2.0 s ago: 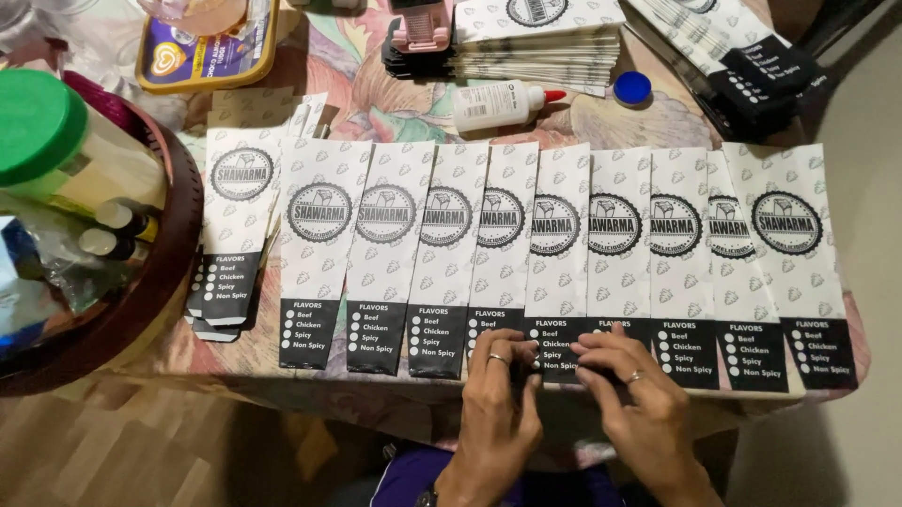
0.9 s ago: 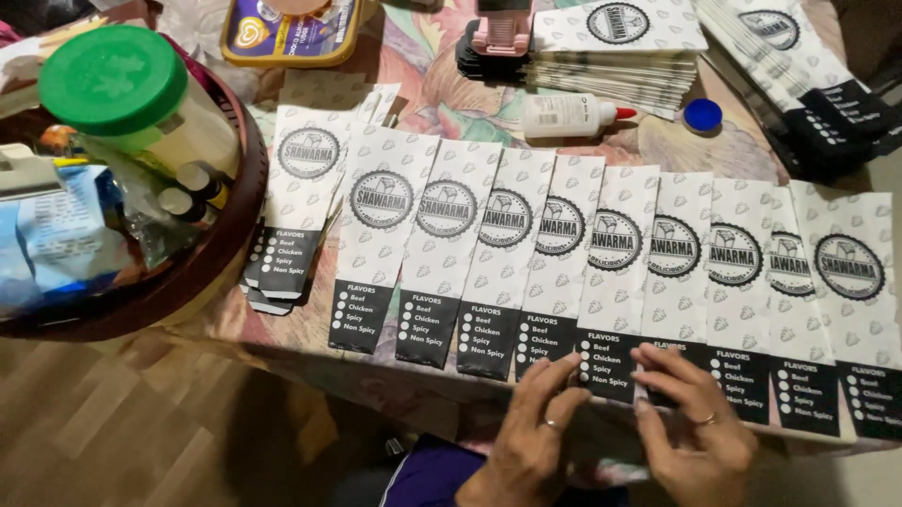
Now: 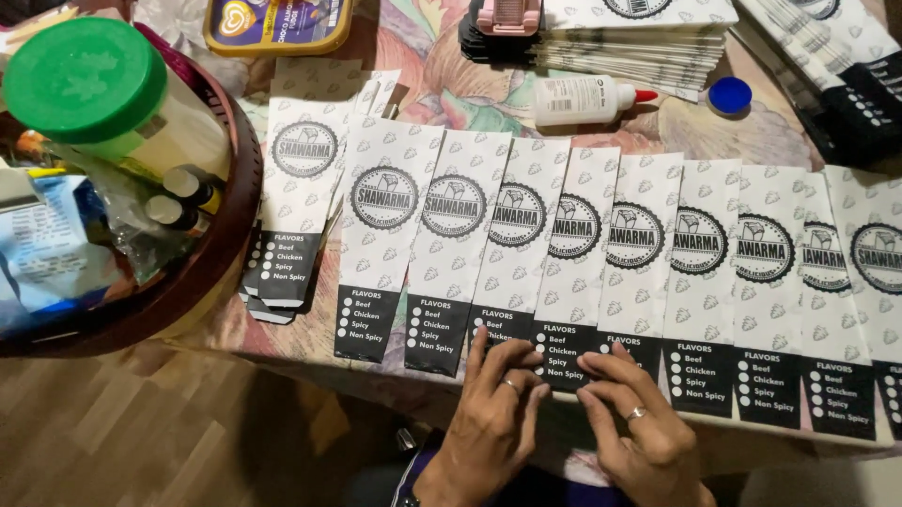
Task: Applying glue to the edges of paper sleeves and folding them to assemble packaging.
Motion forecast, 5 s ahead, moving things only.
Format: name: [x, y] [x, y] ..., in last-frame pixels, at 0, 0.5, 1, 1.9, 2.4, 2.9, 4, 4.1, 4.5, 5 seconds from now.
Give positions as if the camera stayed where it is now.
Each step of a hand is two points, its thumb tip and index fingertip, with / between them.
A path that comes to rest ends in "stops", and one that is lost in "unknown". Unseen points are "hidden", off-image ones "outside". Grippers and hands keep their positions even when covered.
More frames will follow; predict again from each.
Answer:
left hand: [544, 384]/[536, 388] [529, 381]/[536, 367] [514, 391]/[536, 359] [527, 414]/[533, 389] [461, 388]/[474, 360] [469, 376]/[471, 365] [466, 358]/[459, 338] [464, 360]/[461, 341] [452, 382]/[463, 354] [398, 378]/[402, 350]
right hand: [583, 392]/[583, 387] [577, 383]/[580, 370] [578, 383]/[580, 368] [584, 387]/[580, 373] [508, 400]/[510, 369] [518, 387]/[518, 374] [518, 369]/[512, 358] [512, 370]/[509, 358] [522, 374]/[515, 360] [437, 387]/[435, 360]

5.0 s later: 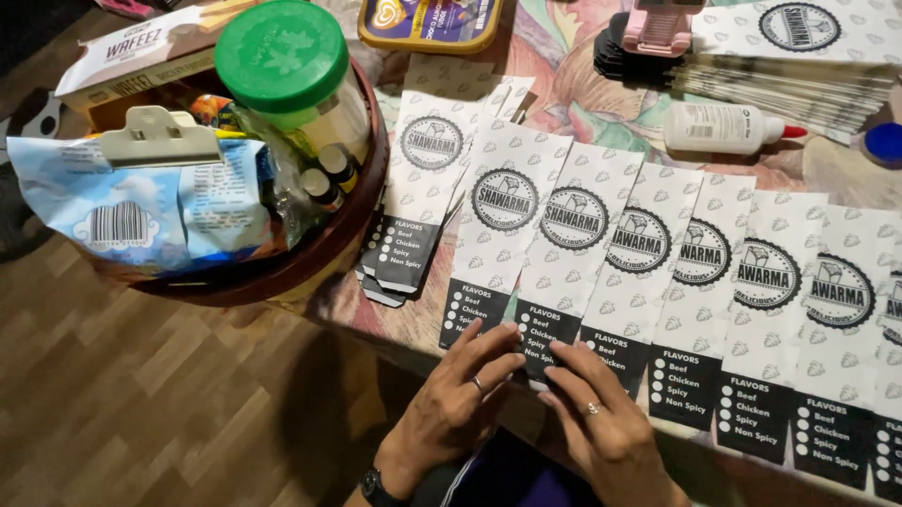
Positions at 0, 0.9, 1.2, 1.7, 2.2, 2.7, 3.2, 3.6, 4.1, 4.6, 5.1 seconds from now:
left hand: [510, 382]/[522, 356] [515, 380]/[516, 363] [517, 368]/[514, 360] [531, 363]/[511, 348] [503, 356]/[508, 347] [505, 363]/[512, 351] [439, 363]/[444, 330] [439, 365]/[445, 346] [450, 347]/[443, 339] [444, 346]/[442, 325] [444, 340]/[431, 315]
right hand: [544, 399]/[549, 371] [557, 395]/[557, 385] [556, 383]/[557, 381] [555, 373]/[557, 378] [552, 372]/[553, 361] [553, 383]/[554, 363] [473, 383]/[475, 347] [475, 382]/[478, 365] [483, 361]/[483, 365] [479, 357]/[479, 342] [491, 360]/[485, 344]

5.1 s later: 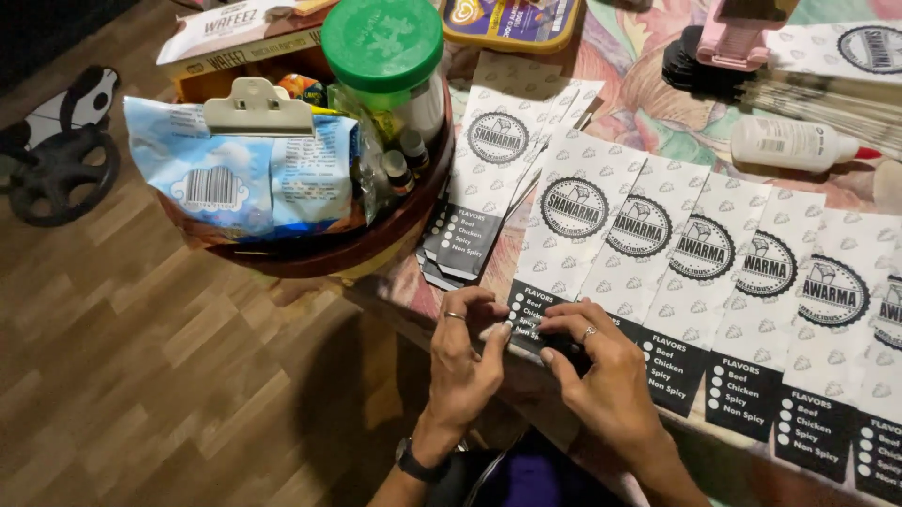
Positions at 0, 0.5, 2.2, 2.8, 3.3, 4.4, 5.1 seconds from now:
batch of white and black shawarma paper sleeves: [733, 293] [733, 293] [677, 257] [714, 283] [809, 311] [828, 321] [825, 330]
left hand: [502, 323]/[492, 297] [503, 322]/[497, 296] [633, 302]/[621, 323] [742, 389]/[724, 376] [727, 363]/[713, 372] [740, 307]/[679, 229] [768, 324]/[744, 264]
right hand: [545, 348]/[541, 331] [547, 349]/[544, 332] [661, 348]/[668, 353] [740, 419]/[721, 403] [714, 455]/[702, 425] unknown

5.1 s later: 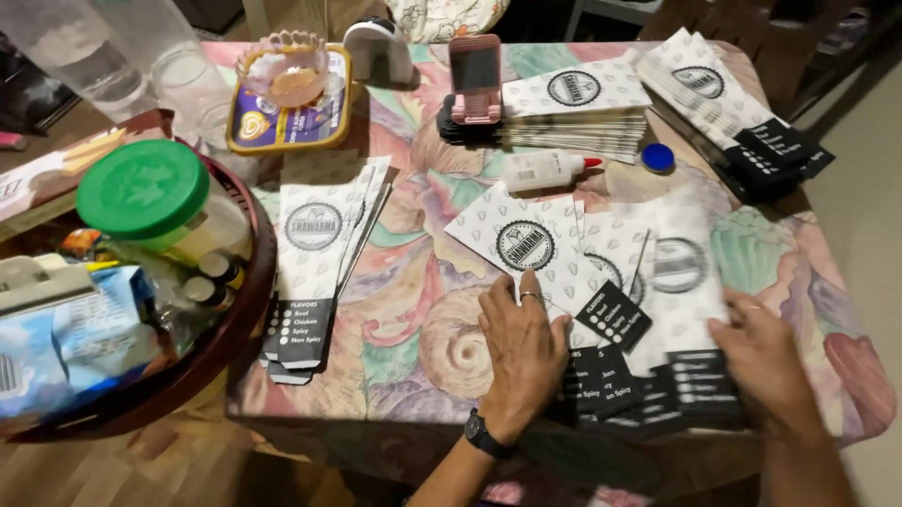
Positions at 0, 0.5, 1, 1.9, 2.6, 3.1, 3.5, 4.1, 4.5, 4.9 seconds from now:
batch of white and black shawarma paper sleeves: [606, 303] [590, 300] [589, 298] [602, 302] [589, 319] [600, 322] [594, 320] [584, 293] [552, 281] [552, 274]
left hand: [560, 315]/[530, 274] [546, 316]/[510, 274] [567, 312]/[529, 270] [583, 338]/[529, 285] [572, 329]/[531, 291] [591, 330]/[548, 292] [575, 325]/[545, 289] [574, 327]/[540, 292] [560, 301]/[540, 296] [556, 310]/[554, 285]
right hand: [709, 324]/[722, 291] [649, 304]/[670, 267] [633, 381]/[639, 364] [662, 306]/[696, 264] [603, 314]/[624, 296] [610, 311]/[637, 306] [594, 321]/[663, 249] [584, 330]/[624, 248] [607, 291]/[604, 280] [605, 298]/[598, 280]

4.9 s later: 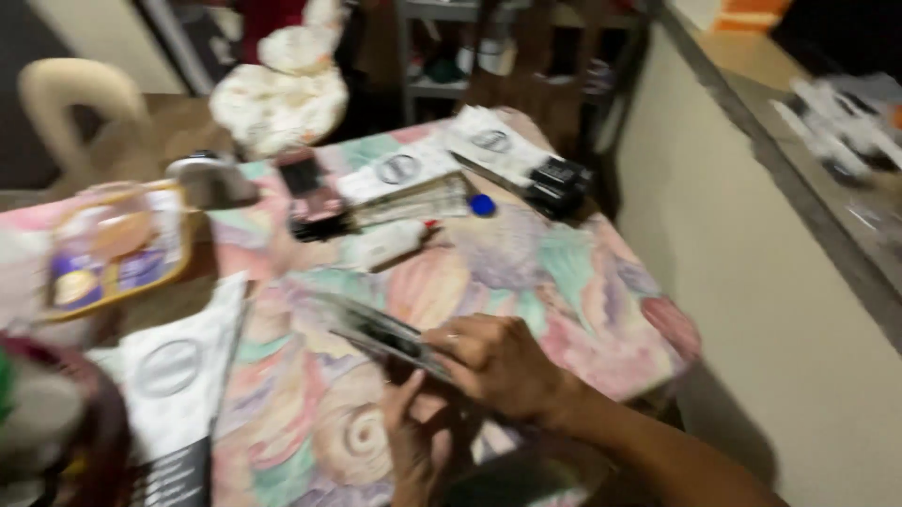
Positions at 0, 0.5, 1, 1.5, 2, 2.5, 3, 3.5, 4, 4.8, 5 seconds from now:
batch of white and black shawarma paper sleeves: [402, 345] [389, 348] [393, 416] [423, 408] [407, 407] [437, 394] [442, 398] [442, 401] [434, 416] [436, 406] [435, 406]
left hand: [424, 373]/[419, 349] [401, 382]/[391, 355] [326, 467]/[293, 423] [367, 434]/[337, 389] [363, 424]/[329, 380] [377, 426]/[334, 379] [398, 429]/[347, 380] [393, 426]/[346, 383] [345, 456]/[343, 407] [388, 422]/[353, 383] [393, 427]/[353, 382]
right hand: [439, 354]/[429, 341] [451, 422]/[440, 315] [517, 364]/[501, 353] [539, 350]/[540, 346] [476, 371]/[466, 361] [575, 335]/[556, 303] [569, 350]/[557, 342] [567, 362]/[565, 359] [564, 362]/[560, 352] [564, 364]/[561, 354] [562, 365]/[559, 361]

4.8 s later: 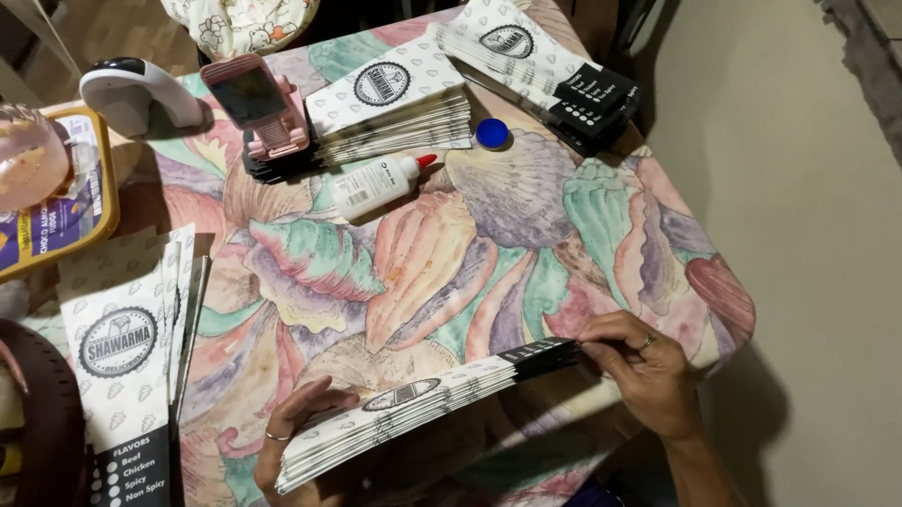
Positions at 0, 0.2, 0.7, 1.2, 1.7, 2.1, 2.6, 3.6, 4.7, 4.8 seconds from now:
batch of white and black shawarma paper sleeves: [426, 406] [424, 404] [428, 400] [431, 402] [426, 401] [428, 401] [430, 402] [432, 430] hidden hidden
left hand: [365, 429]/[322, 379] [371, 435]/[322, 378] [373, 428]/[318, 378] [367, 437]/[319, 379] [371, 434]/[322, 380] [362, 428]/[320, 381] [370, 433]/[326, 378] [343, 460]/[357, 412] outside outside
right hand: [583, 350]/[581, 338] [581, 350]/[577, 345] [598, 359]/[597, 342] [586, 368]/[591, 337] [595, 357]/[581, 337] [596, 358]/[590, 348] [575, 346]/[568, 331] [565, 395]/[558, 352] outside outside

